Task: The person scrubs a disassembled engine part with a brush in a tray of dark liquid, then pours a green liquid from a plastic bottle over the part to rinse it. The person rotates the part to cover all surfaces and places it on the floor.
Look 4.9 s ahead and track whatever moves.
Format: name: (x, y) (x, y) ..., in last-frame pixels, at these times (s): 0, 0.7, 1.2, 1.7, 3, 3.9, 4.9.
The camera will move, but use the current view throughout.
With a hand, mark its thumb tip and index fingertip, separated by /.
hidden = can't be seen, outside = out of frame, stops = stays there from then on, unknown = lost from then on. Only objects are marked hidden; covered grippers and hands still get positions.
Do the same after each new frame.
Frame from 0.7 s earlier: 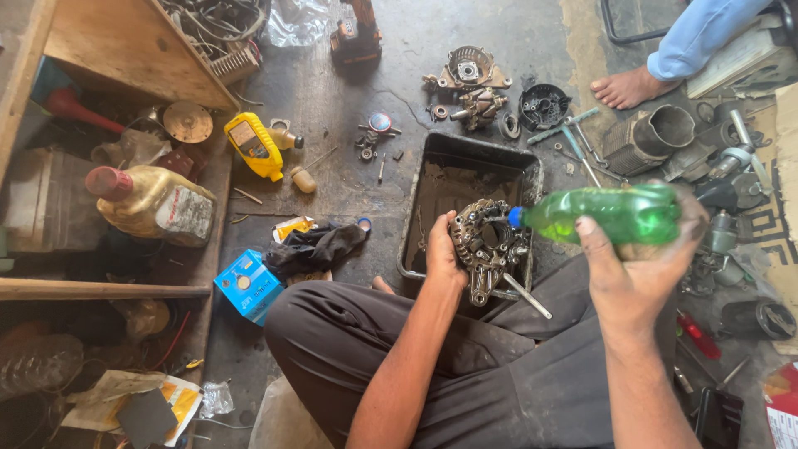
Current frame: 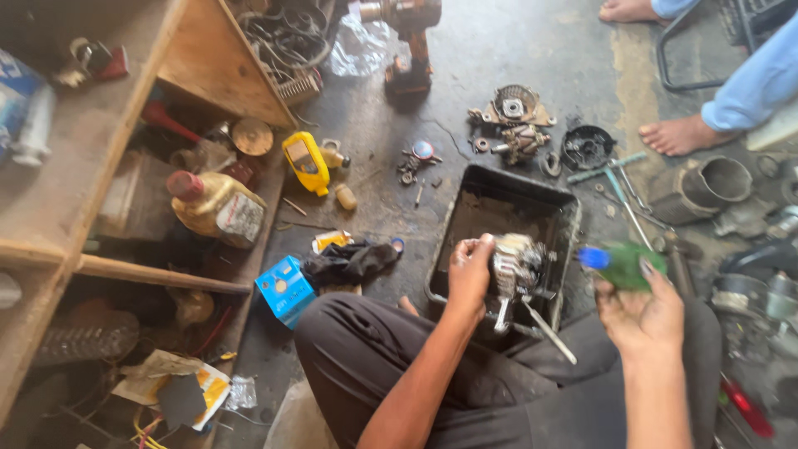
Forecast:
green plastic bottle with blue cap: (626, 264) (637, 283) (627, 290) (639, 289) (635, 280) stops
dark alternator housing with stator: (517, 269) (428, 120) (413, 118) (432, 99) stops
left hand: (487, 235)/(490, 240) (405, 96)/(412, 103) (393, 100)/(404, 108) (395, 149)/(388, 150) (407, 178)/(401, 182) (402, 163)/(392, 162) (406, 176)/(394, 179)
right hand: (649, 263)/(628, 252) (664, 243)/(624, 231) (683, 91)/(654, 88) (664, 162)/(638, 154) (656, 276)/(633, 267) stops

